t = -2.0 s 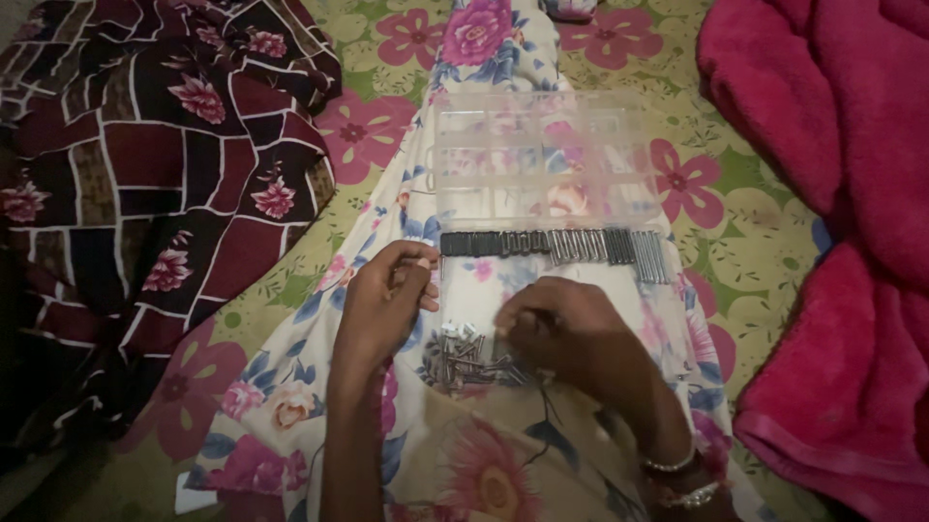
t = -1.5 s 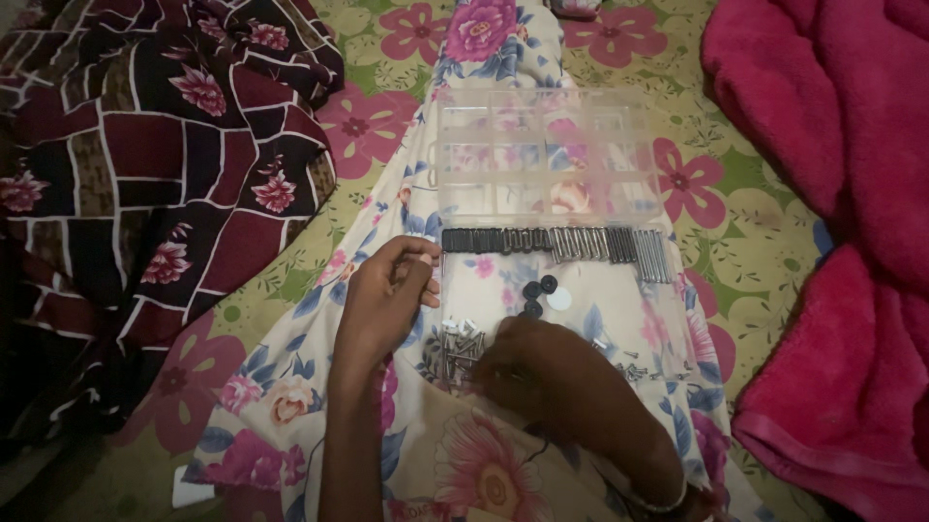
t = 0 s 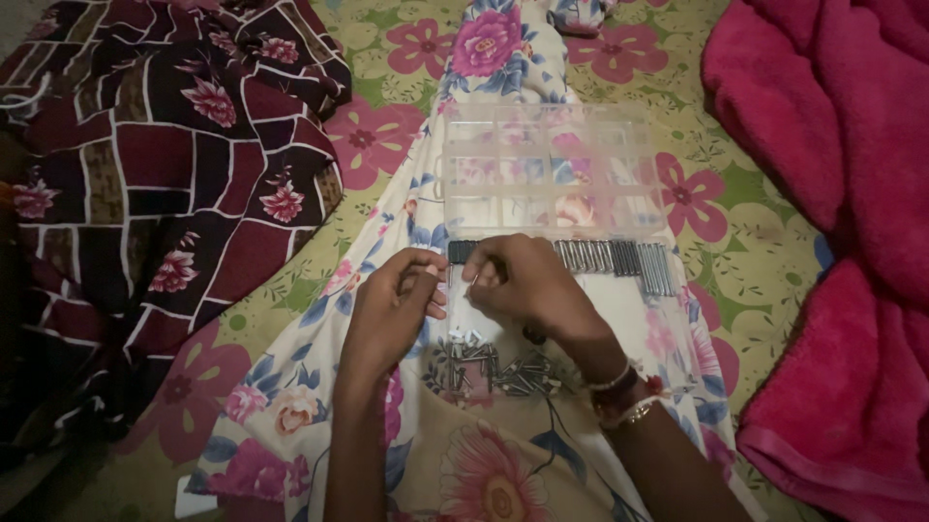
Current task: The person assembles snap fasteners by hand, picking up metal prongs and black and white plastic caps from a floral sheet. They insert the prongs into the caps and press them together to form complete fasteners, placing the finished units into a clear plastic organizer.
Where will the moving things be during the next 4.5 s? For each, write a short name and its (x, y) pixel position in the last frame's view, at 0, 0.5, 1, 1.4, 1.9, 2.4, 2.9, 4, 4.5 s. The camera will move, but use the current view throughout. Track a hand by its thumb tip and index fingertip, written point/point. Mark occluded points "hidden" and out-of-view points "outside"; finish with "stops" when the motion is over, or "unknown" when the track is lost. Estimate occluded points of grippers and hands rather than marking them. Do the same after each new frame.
silver metal screw: (470, 284) (456, 283) stops
right hand: (474, 294)/(473, 280) (463, 294)/(475, 277) (461, 299)/(461, 276) (458, 296)/(460, 275) (458, 297)/(463, 273) (460, 298)/(461, 270) (465, 364)/(465, 360) (457, 388)/(464, 379) (457, 394)/(459, 376)

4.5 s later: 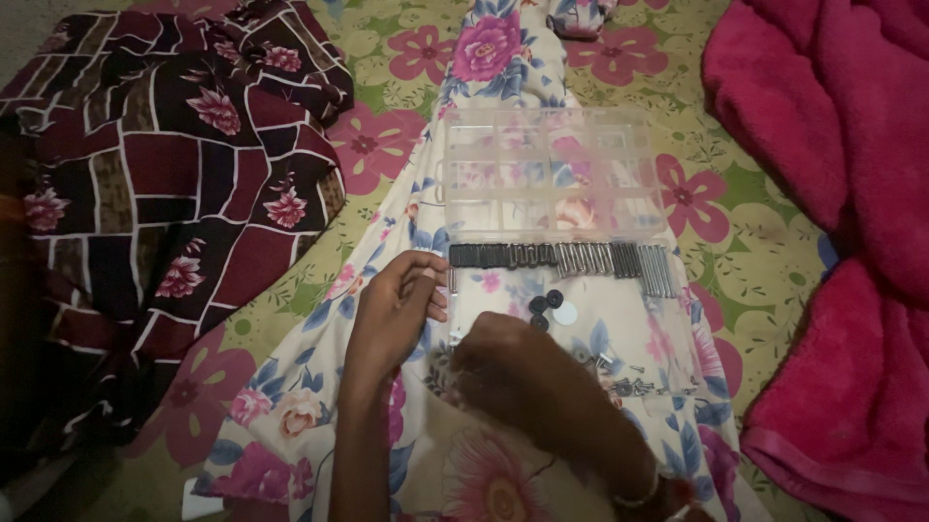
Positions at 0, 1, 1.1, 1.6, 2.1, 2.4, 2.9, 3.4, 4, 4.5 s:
silver metal screw: hidden (475, 292) (469, 285) (458, 280) stops
right hand: (459, 394)/(461, 376) (480, 293)/(484, 293) (473, 286)/(477, 287) (478, 294)/(479, 290) (472, 292)/(473, 279) (469, 295)/(470, 282) (469, 296)/(470, 283) (470, 297)/(469, 283) (473, 294)/(470, 279) (486, 347)/(484, 330)

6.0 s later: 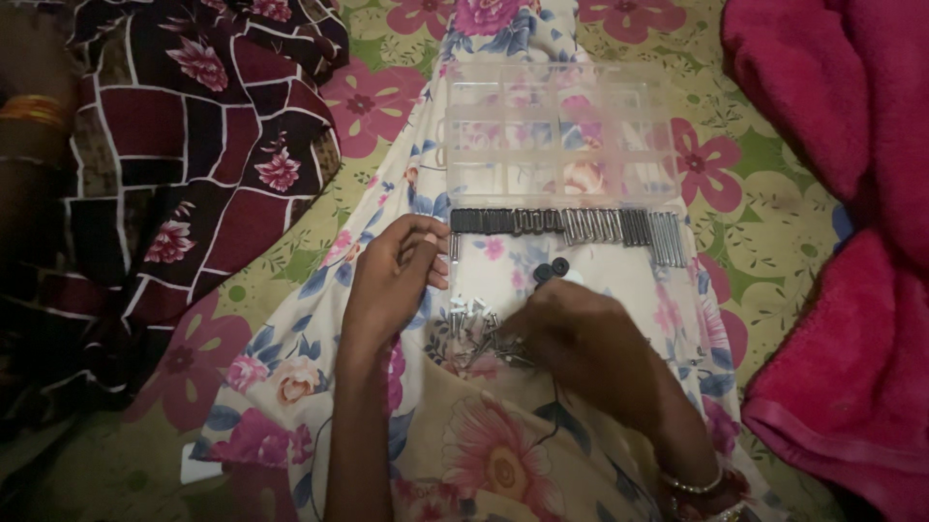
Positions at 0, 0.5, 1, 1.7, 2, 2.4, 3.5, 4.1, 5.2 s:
silver metal screw: hidden hidden hidden (484, 267) (477, 253) (464, 247) stops
right hand: (527, 333)/(521, 327) (538, 340)/(526, 323) (549, 341)/(536, 329) (496, 270)/(495, 269) (488, 257)/(490, 251) (474, 269)/(480, 247) (472, 267)/(473, 255) (469, 266)/(473, 252) (504, 264)/(498, 252)

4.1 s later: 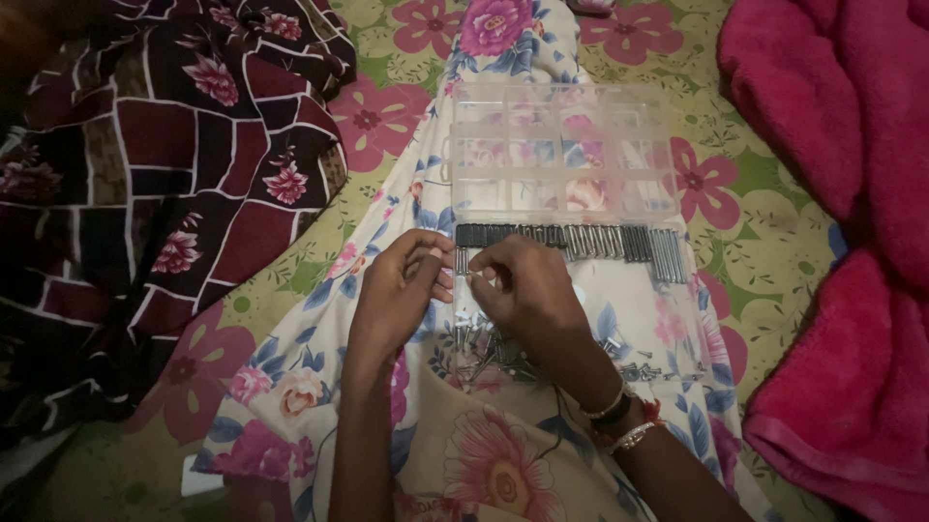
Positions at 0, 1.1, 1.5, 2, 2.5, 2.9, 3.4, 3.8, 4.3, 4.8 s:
silver metal screw: hidden hidden hidden hidden hidden (522, 297) (474, 271) (481, 277) (478, 270) (470, 264)
right hand: (475, 279)/(479, 265) (510, 277)/(503, 265) (619, 304)/(611, 286) (582, 364)/(574, 344) (566, 365)/(568, 346) (533, 299)/(529, 291) (498, 273)/(493, 266) (490, 287)/(489, 273) (488, 276)/(486, 266) (480, 278)/(477, 265)

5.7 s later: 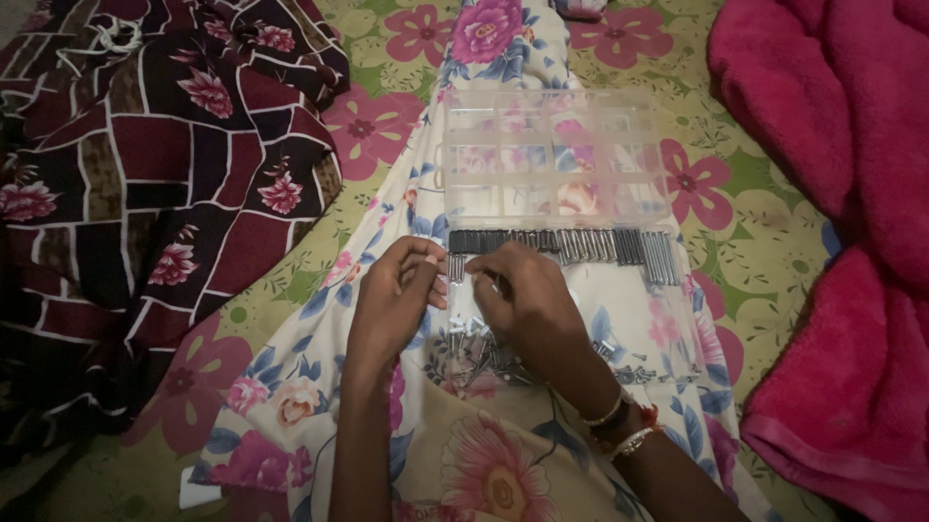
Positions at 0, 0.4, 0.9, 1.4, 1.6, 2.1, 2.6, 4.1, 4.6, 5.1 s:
right hand: (479, 283)/(474, 269) (482, 282)/(474, 267) (517, 285)/(509, 282) (554, 355)/(551, 346) (557, 364)/(555, 344) (559, 368)/(558, 348) (556, 368)/(551, 348) (491, 269)/(485, 264) (490, 291)/(489, 274) (479, 288)/(476, 269)

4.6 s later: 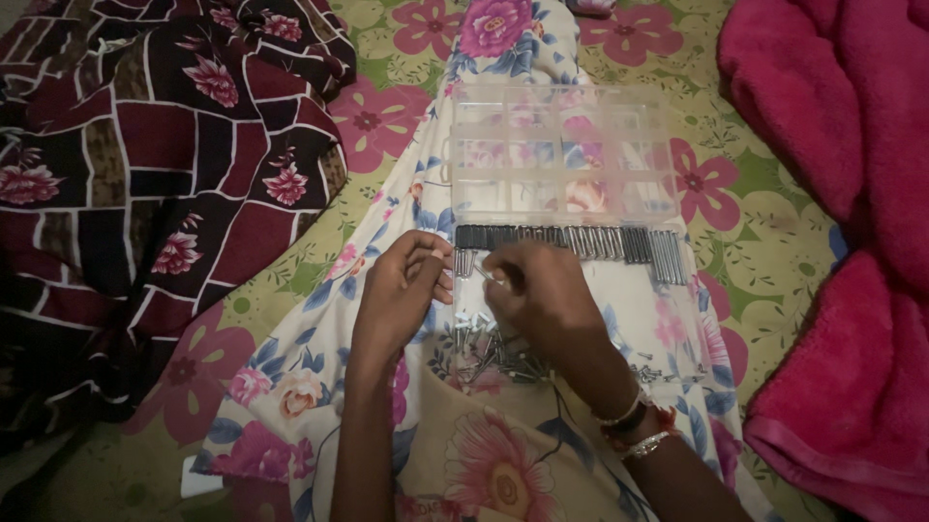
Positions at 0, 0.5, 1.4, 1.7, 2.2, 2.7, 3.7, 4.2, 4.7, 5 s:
right hand: (496, 285)/(495, 268) (485, 282)/(482, 263) (489, 285)/(490, 282) (484, 283)/(482, 288) (482, 281)/(482, 274) (473, 280)/(482, 268) (474, 281)/(483, 263) (482, 277)/(484, 272) (477, 281)/(485, 263) (471, 286)/(482, 265)

